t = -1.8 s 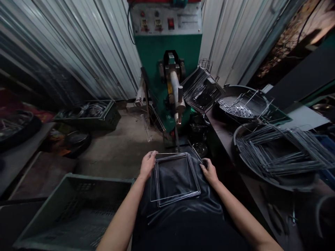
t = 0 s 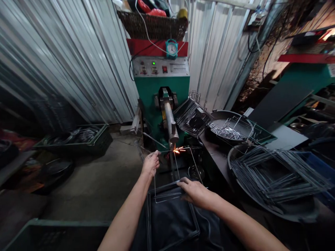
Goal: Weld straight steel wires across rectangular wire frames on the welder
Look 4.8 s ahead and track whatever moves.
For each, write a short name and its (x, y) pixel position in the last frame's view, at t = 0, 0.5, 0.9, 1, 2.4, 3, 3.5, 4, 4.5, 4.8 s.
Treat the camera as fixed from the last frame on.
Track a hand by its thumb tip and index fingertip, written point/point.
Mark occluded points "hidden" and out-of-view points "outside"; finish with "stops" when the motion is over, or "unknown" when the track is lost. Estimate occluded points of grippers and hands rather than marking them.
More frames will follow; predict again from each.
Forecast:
rectangular wire frame with cross wires: (176, 173) (178, 173) (177, 171) (176, 171) (163, 178) (163, 174) (164, 176) (163, 174) (174, 182) (175, 178)
bunch of straight steel wires: (198, 173) (198, 172) (208, 172) (211, 177) (178, 169) (177, 166) (178, 167) (209, 172) (212, 178) (207, 167)
left hand: (160, 149)/(160, 153) (158, 150)/(160, 154) (159, 182)/(162, 181) (159, 182)/(161, 181) (145, 187)/(147, 184) (145, 187)/(147, 183) (146, 187)/(148, 183) (145, 186)/(148, 184) (156, 190)/(157, 185) (160, 184)/(161, 180)
right hand: (183, 198)/(175, 184) (183, 197)/(176, 181) (207, 175)/(203, 170) (209, 178)/(208, 175) (186, 203)/(176, 186) (185, 197)/(176, 184) (186, 196)/(177, 184) (207, 183)/(204, 179) (212, 183)/(212, 179) (203, 185)/(200, 180)

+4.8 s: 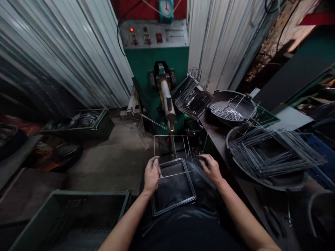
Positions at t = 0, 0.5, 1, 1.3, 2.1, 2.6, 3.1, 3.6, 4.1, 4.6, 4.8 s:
rectangular wire frame with cross wires: (173, 155) (189, 151) (189, 151) (190, 147) (187, 146) (179, 127) (179, 119) (181, 117) (179, 118) (168, 119) (170, 120)
bunch of straight steel wires: (205, 145) (173, 147) (173, 147) (174, 145) (202, 145) (201, 122) hidden hidden hidden hidden hidden
left hand: (158, 159)/(160, 157) (169, 158)/(171, 156) (170, 157)/(172, 155) (171, 153)/(172, 153) (174, 149)/(173, 153) (169, 131)/(168, 134) (170, 122)/(169, 123) (171, 121)/(170, 122) (169, 121)/(166, 124) (158, 122)/(157, 124) (158, 123)/(155, 127)
right hand: (200, 161)/(197, 157) (179, 175)/(171, 165) (179, 174)/(171, 163) (180, 171)/(171, 160) (203, 151)/(201, 151) (195, 129)/(193, 130) (194, 120)/(192, 121) (195, 119)/(193, 120) (194, 122)/(191, 122) (183, 121)/(181, 122) (183, 121)/(180, 122)

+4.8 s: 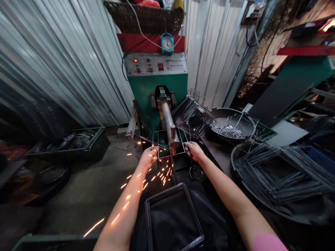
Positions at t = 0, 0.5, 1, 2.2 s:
rectangular wire frame with cross wires: (171, 143) (169, 143) (161, 146) (159, 144)
left hand: (159, 147)/(156, 151) (160, 147)/(157, 149) (150, 150)/(147, 152) (149, 148)/(145, 151)
right hand: (185, 143)/(182, 144) (186, 144)/(183, 146) (177, 145)/(177, 150) (171, 147)/(172, 148)

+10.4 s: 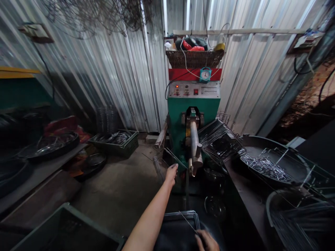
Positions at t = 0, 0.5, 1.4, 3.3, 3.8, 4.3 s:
stack of rectangular wire frames: (177, 233) (177, 233) (177, 233) (175, 247) outside outside
bunch of straight steel wires: hidden (190, 222) (171, 176) hidden hidden hidden
left hand: (179, 163)/(178, 165) (179, 163)/(177, 167) (173, 168)/(172, 171) (154, 243)/(159, 224) (154, 245)/(160, 228) (151, 250)/(158, 236)

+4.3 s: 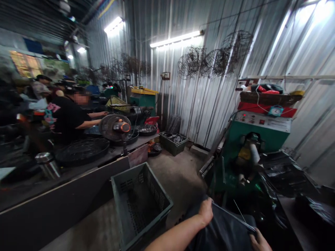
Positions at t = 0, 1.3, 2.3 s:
rectangular wire frame: hidden (225, 238) (240, 203)
stack of rectangular wire frames: (226, 231) (224, 243) (227, 236)
bunch of straight steel wires: hidden (269, 225) (240, 195)
left hand: (210, 208)/(214, 205) (211, 200)/(211, 202) (229, 174)/(228, 177)

